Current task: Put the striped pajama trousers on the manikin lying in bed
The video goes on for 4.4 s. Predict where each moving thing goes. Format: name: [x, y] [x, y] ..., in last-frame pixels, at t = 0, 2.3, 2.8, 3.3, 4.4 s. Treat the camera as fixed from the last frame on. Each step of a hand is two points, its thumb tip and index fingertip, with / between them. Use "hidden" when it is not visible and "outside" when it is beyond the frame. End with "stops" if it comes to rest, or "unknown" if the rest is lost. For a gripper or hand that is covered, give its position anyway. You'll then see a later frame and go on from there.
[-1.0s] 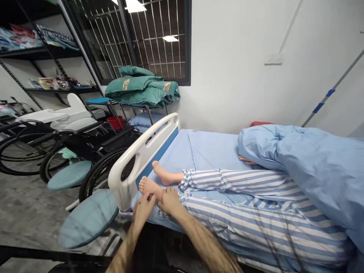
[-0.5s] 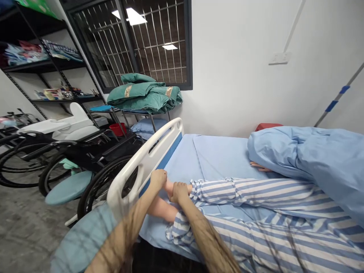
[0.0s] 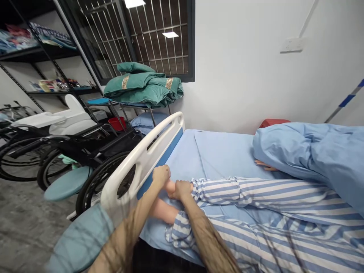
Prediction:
left hand: [168, 170]/[167, 171] [163, 174]/[162, 176] [161, 166]/[159, 168] unknown

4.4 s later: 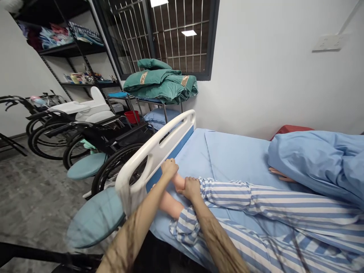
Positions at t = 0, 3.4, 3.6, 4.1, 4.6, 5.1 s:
left hand: [175, 165]/[173, 164] [162, 184]/[162, 181] [161, 185]/[161, 180] [161, 185]/[159, 186] [169, 185]/[165, 186] [168, 180]/[163, 184]

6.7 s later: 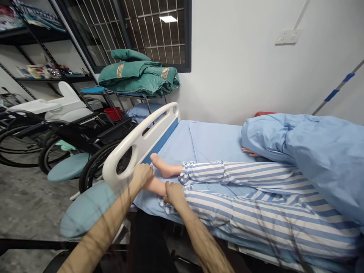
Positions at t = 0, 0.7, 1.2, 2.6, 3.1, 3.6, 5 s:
bare manikin foot: [163, 168] [163, 168] [163, 168] hidden [158, 163] stops

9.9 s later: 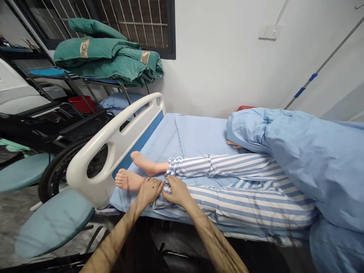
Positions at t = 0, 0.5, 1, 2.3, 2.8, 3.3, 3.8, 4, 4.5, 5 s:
left hand: [160, 186]/[163, 186] [171, 166]/[173, 161] [159, 174]/[159, 165] unknown
right hand: [163, 192]/[164, 179] [162, 194]/[164, 184] [162, 195]/[163, 186] [168, 163]/[167, 164] [171, 162]/[172, 163] [178, 154]/[176, 161] [179, 149]/[180, 155] [184, 149]/[184, 156] [189, 153]/[188, 160] [189, 153]/[189, 159]

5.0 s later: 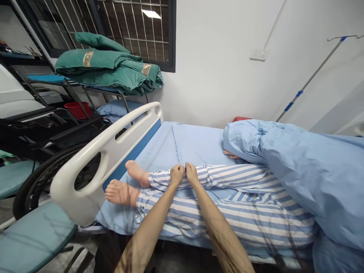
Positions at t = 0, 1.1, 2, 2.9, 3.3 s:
left hand: [182, 168]/[180, 173] [190, 155]/[188, 161] [190, 163]/[189, 169] unknown
right hand: [186, 163]/[186, 170] [194, 163]/[195, 169] [204, 160]/[204, 166] [205, 161]/[204, 168] [207, 157]/[208, 163]

